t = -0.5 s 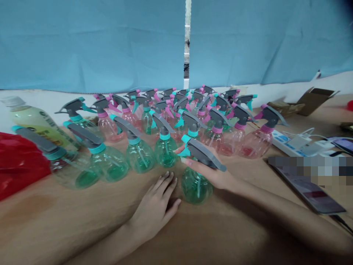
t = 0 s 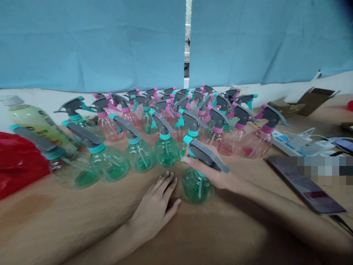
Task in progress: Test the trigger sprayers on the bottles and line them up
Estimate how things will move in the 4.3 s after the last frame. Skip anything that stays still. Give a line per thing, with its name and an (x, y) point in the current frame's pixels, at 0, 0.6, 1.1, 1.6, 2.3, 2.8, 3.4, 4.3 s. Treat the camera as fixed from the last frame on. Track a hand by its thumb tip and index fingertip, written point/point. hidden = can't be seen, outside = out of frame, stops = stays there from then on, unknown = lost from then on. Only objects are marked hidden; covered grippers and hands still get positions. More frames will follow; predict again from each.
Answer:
green spray bottle with grey and teal trigger: (198, 175) (198, 175) (198, 175) (198, 175) (198, 175) (198, 176) (176, 184) outside
left hand: (179, 200)/(177, 179) (179, 201)/(177, 180) (179, 200)/(177, 180) (179, 200)/(177, 180) (179, 200)/(179, 180) (178, 199)/(177, 177) (180, 210)/(169, 175) outside
right hand: (186, 160)/(188, 163) (186, 164)/(180, 154) (186, 165)/(181, 155) (186, 165)/(181, 155) (186, 159)/(186, 160) (185, 163)/(182, 158) (166, 169)/(161, 157) outside

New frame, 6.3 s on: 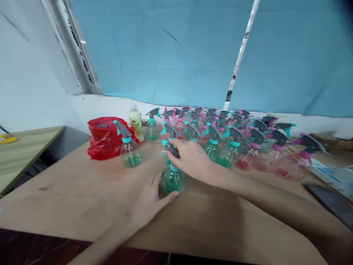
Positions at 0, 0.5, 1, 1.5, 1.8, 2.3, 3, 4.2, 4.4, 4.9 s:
green spray bottle with grey and teal trigger: (173, 174) (212, 175) (227, 175) (232, 170) (232, 170) (232, 171) (233, 169) (232, 170) (233, 170) (236, 171)
left hand: (175, 191)/(167, 169) (218, 194)/(206, 173) (235, 194)/(220, 170) (227, 195)/(216, 169) (227, 194)/(215, 175) stops
right hand: (166, 151)/(170, 147) (221, 177)/(216, 157) (230, 156)/(225, 152) (229, 151)/(227, 153) (229, 151)/(235, 158) (229, 154)/(224, 150) (229, 155)/(225, 146) (230, 154)/(225, 151) (229, 154)/(226, 153) (233, 153)/(231, 156)

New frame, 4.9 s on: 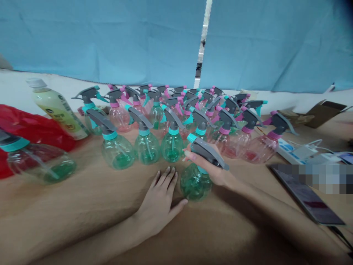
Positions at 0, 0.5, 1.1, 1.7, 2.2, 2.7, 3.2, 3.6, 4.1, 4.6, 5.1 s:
right hand: (187, 156)/(187, 158) (188, 158)/(182, 151) (187, 159)/(183, 151) (187, 160)/(184, 151) (187, 160)/(183, 151) (188, 154)/(189, 157) (187, 155)/(186, 155) (186, 158)/(182, 149) (186, 158)/(182, 149) (188, 157)/(181, 150) (190, 160)/(186, 156)

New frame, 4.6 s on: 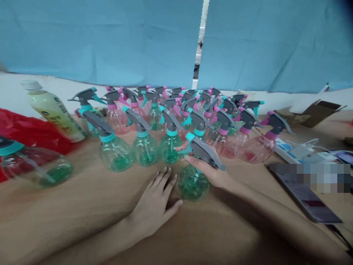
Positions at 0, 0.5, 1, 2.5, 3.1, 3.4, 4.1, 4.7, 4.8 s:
green spray bottle with grey and teal trigger: (194, 173) (195, 173) (196, 173) (194, 174) (195, 173) (196, 175) (194, 177) (148, 189) (128, 195)
left hand: (181, 201)/(177, 177) (181, 202)/(176, 177) (181, 201)/(176, 177) (181, 201)/(177, 178) (181, 201)/(177, 178) (181, 200)/(177, 177) (181, 202)/(177, 173) (153, 211)/(137, 177) (134, 213)/(117, 183)
right hand: (187, 159)/(180, 151) (189, 162)/(185, 157) (189, 162)/(185, 158) (187, 158)/(180, 146) (187, 157)/(185, 153) (187, 155)/(196, 162) (184, 160)/(179, 149) (122, 175)/(123, 158) (90, 184)/(96, 164)

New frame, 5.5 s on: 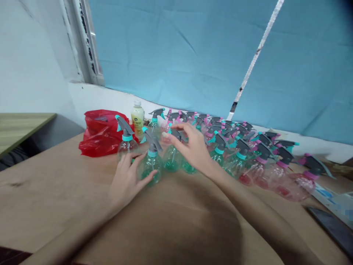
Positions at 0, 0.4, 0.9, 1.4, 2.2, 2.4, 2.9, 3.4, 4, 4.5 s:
green spray bottle with grey and teal trigger: (150, 162) (151, 154) (151, 148) stops
green spray bottle with grey and teal trigger: (173, 152) (172, 153) (172, 155) (185, 176) (231, 190) (229, 189) (231, 185) (232, 185) (234, 184) (235, 183)
left hand: (154, 170)/(148, 154) (154, 159)/(148, 144) (155, 165)/(150, 146) (193, 195)/(185, 169) (244, 214)/(232, 182) (240, 211)/(230, 179) (224, 205)/(218, 180) (224, 204)/(218, 184) stops
right hand: (167, 137)/(169, 130) (170, 132)/(177, 124) (171, 135)/(174, 127) (190, 154)/(190, 143) (243, 175)/(235, 162) (241, 172)/(236, 159) (237, 168)/(233, 160) (237, 167)/(231, 156) (240, 164)/(234, 160) (241, 162)/(237, 164)

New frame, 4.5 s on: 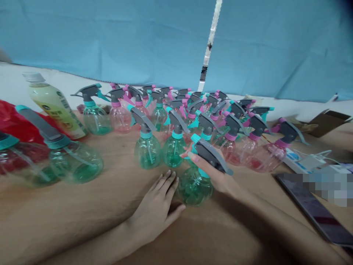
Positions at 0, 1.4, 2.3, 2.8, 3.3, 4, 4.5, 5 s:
green spray bottle with grey and teal trigger: (197, 177) (199, 178) (200, 178) (201, 179) (201, 180) (203, 183) stops
right hand: (191, 157)/(188, 158) (190, 161)/(186, 151) (192, 160)/(189, 157) (192, 161)/(190, 159) (190, 169)/(184, 151) (191, 171)/(185, 153) (191, 169)/(183, 150) (190, 169)/(184, 158)

